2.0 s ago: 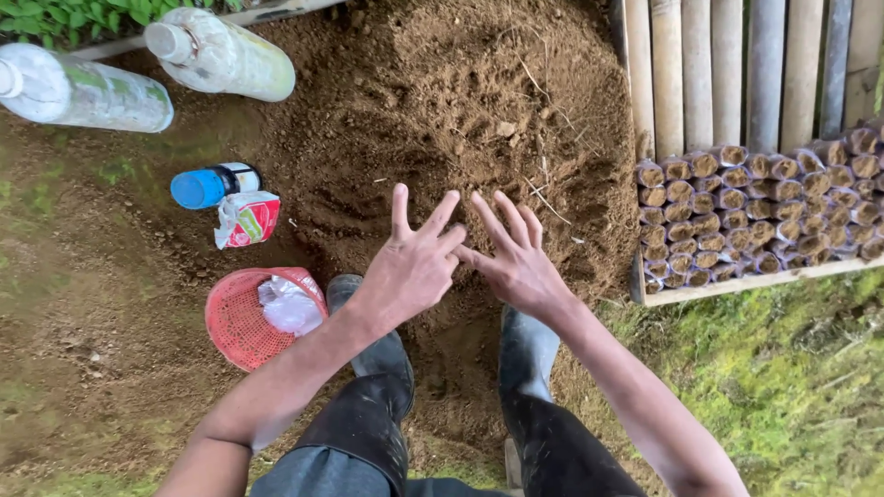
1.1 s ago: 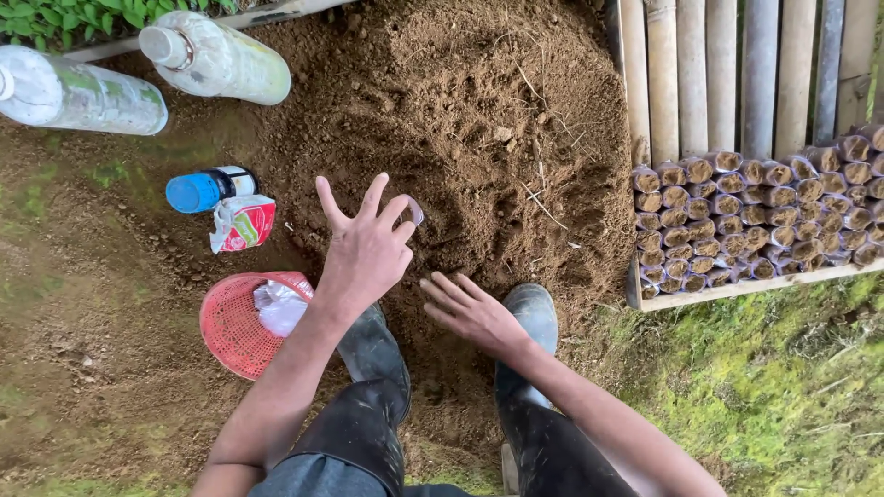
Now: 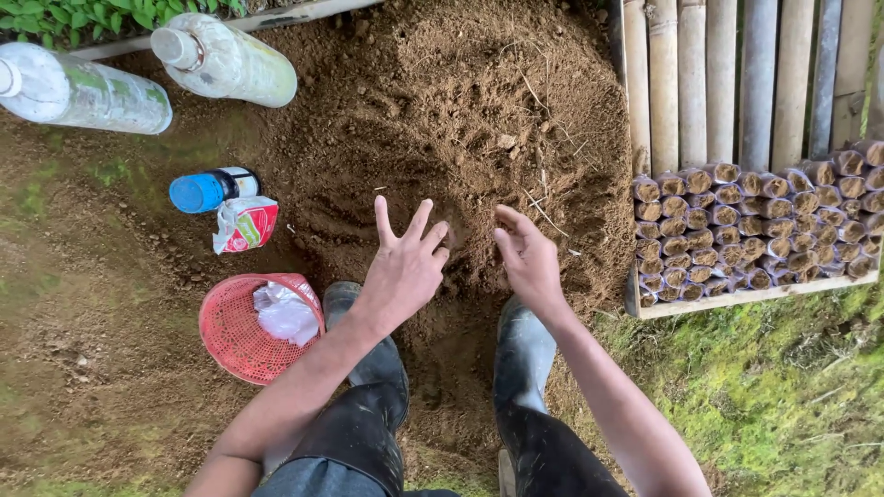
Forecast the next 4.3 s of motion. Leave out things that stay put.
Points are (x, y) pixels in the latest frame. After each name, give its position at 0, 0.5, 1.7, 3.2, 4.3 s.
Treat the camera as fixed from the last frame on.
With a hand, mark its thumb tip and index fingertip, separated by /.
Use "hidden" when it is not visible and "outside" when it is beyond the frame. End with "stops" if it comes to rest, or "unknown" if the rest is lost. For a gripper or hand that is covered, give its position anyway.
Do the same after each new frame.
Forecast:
small plastic seedling bag with soil: (443, 237) (434, 228) (432, 226) (466, 257) (458, 247)
left hand: (435, 265)/(439, 258) (420, 258)/(426, 249) (423, 254)/(427, 248) (448, 286)/(446, 277) (443, 282)/(446, 268)
right hand: (499, 234)/(498, 211) (471, 273)/(458, 270) (467, 284)/(458, 276) (500, 266)/(447, 268) (490, 274)/(451, 257)

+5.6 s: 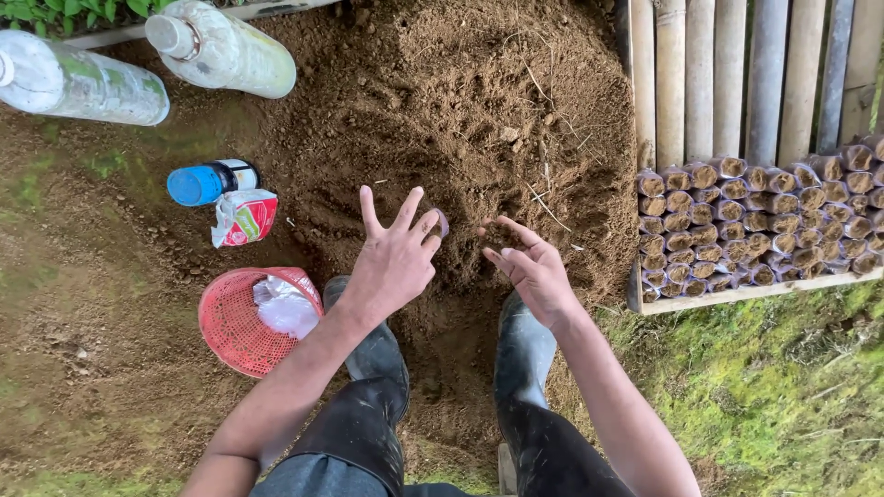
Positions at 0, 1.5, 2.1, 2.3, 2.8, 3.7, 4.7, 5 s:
small plastic seedling bag with soil: (437, 224) (455, 248) (425, 221) (424, 222) (438, 232) (446, 246) (443, 231) (431, 226)
left hand: (419, 258)/(429, 243) (441, 277)/(444, 266) (418, 252)/(419, 241) (420, 251)/(419, 243) (429, 259)/(432, 254) (437, 270)/(434, 265) (441, 265)/(432, 252) (432, 260)/(423, 247)
right hand: (506, 256)/(504, 225) (504, 266)/(476, 220) (493, 279)/(472, 257) (471, 279)/(461, 270) (516, 236)/(504, 226) (488, 259)/(446, 255) (486, 274)/(464, 255) (453, 276)/(439, 267)

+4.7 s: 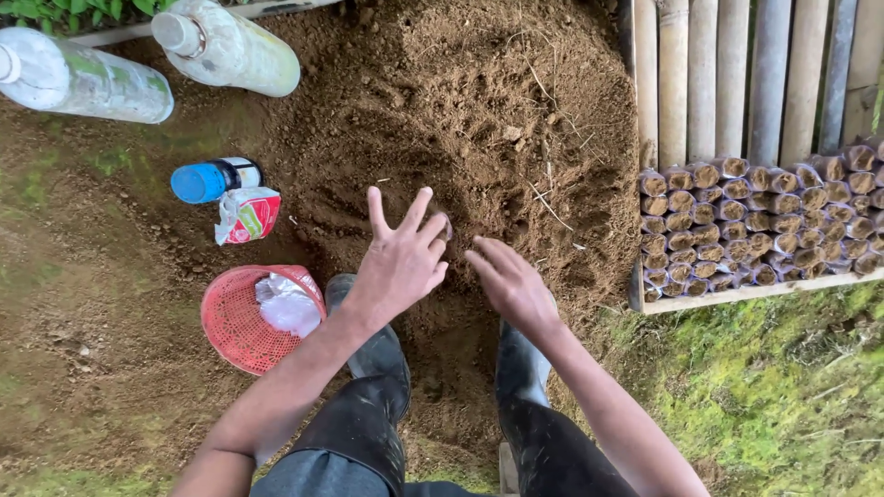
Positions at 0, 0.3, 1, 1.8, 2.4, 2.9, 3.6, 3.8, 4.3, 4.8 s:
small plastic seedling bag with soil: (443, 228) (432, 223) (449, 238) (451, 234) (462, 249) (459, 249) (456, 239) (460, 240) stops
left hand: (441, 262)/(432, 249) (432, 257)/(423, 244) (448, 267)/(439, 254) (448, 264)/(439, 254) (455, 279)/(446, 262) (455, 285)/(441, 268) (455, 287)/(449, 257) stops
right hand: (486, 271)/(464, 253) (453, 274)/(439, 265) (505, 241)/(503, 214) (495, 239)/(485, 214) (492, 256)/(446, 251) (498, 262)/(453, 255) (486, 260)/(457, 250) (490, 262)/(458, 251) (494, 262)/(456, 252) (493, 273)/(457, 257)

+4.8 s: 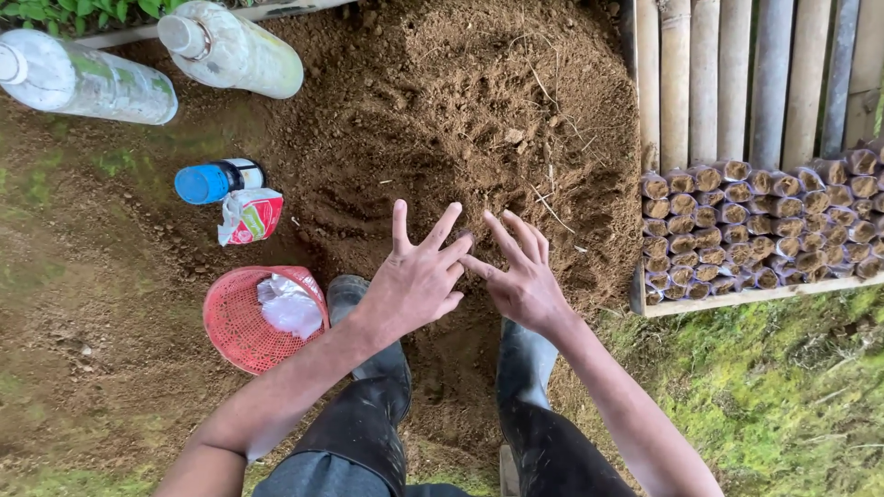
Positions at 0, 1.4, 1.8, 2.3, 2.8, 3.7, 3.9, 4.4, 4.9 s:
small plastic seedling bag with soil: (463, 246) (460, 246) (460, 245) (459, 246) (431, 228) (443, 237) (445, 238) (448, 248) (454, 251)
left hand: (456, 290)/(450, 265) (455, 290)/(447, 265) (453, 289)/(445, 266) (453, 290)/(444, 267) (432, 271)/(420, 248) (444, 278)/(432, 259) (443, 279)/(433, 260) (445, 286)/(433, 270) (449, 293)/(435, 274)
right hand: (493, 275)/(456, 259) (490, 274)/(455, 258) (490, 274)/(454, 257) (487, 274)/(448, 255) (476, 263)/(457, 255) (491, 253)/(485, 233) (482, 262)/(469, 244) (485, 261)/(453, 252) (494, 262)/(434, 262)

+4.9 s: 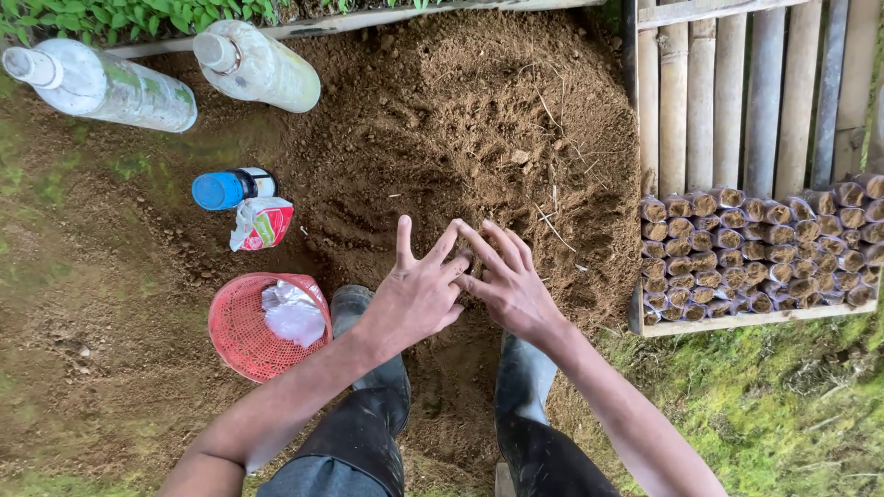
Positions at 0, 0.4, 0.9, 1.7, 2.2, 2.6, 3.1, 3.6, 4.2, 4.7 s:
small plastic seedling bag with soil: (463, 264) (461, 261) (458, 262) (481, 273) (488, 283) (463, 284) (440, 281) (442, 269) (434, 258) (442, 266)
left hand: (457, 304)/(443, 286) (453, 303)/(441, 281) (453, 305)/(442, 279) (464, 293)/(475, 287) (453, 221)/(494, 219) (460, 243)/(502, 233) (429, 231)/(468, 237) (428, 221)/(468, 234) (415, 212)/(456, 231) (427, 216)/(470, 242)
right hand: (500, 276)/(442, 274) (490, 272)/(446, 267) (498, 278)/(452, 267) (457, 267)/(460, 252) (458, 267)/(464, 264) (429, 287)/(441, 260) (438, 326)/(448, 288) (455, 294)/(456, 277) (466, 281)/(450, 264) (439, 288)/(436, 279)

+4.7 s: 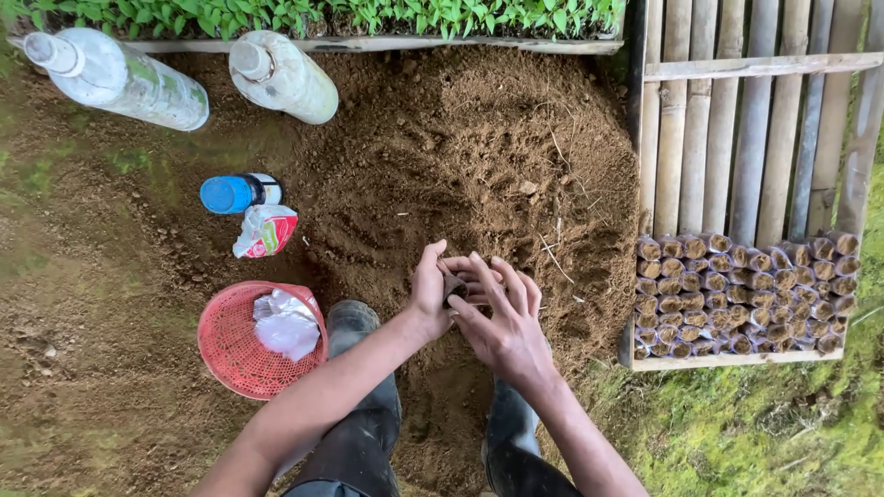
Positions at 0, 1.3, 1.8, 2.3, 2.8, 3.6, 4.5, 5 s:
small plastic seedling bag with soil: (454, 289) (465, 300) (410, 270) (435, 275) (460, 282) (463, 291) stops
left hand: (444, 238)/(483, 268) (474, 259)/(479, 283) (405, 232)/(429, 261) (428, 234)/(451, 268) (454, 240)/(475, 274) (466, 247)/(485, 284) (469, 254)/(490, 293) (463, 249)/(479, 288)
right hand: (456, 312)/(454, 302) (465, 292)/(466, 290) (486, 303)/(459, 275) (508, 276)/(508, 264) (505, 293)/(512, 269) (467, 316)/(462, 305) (465, 316)/(467, 303) (448, 329)/(451, 294)

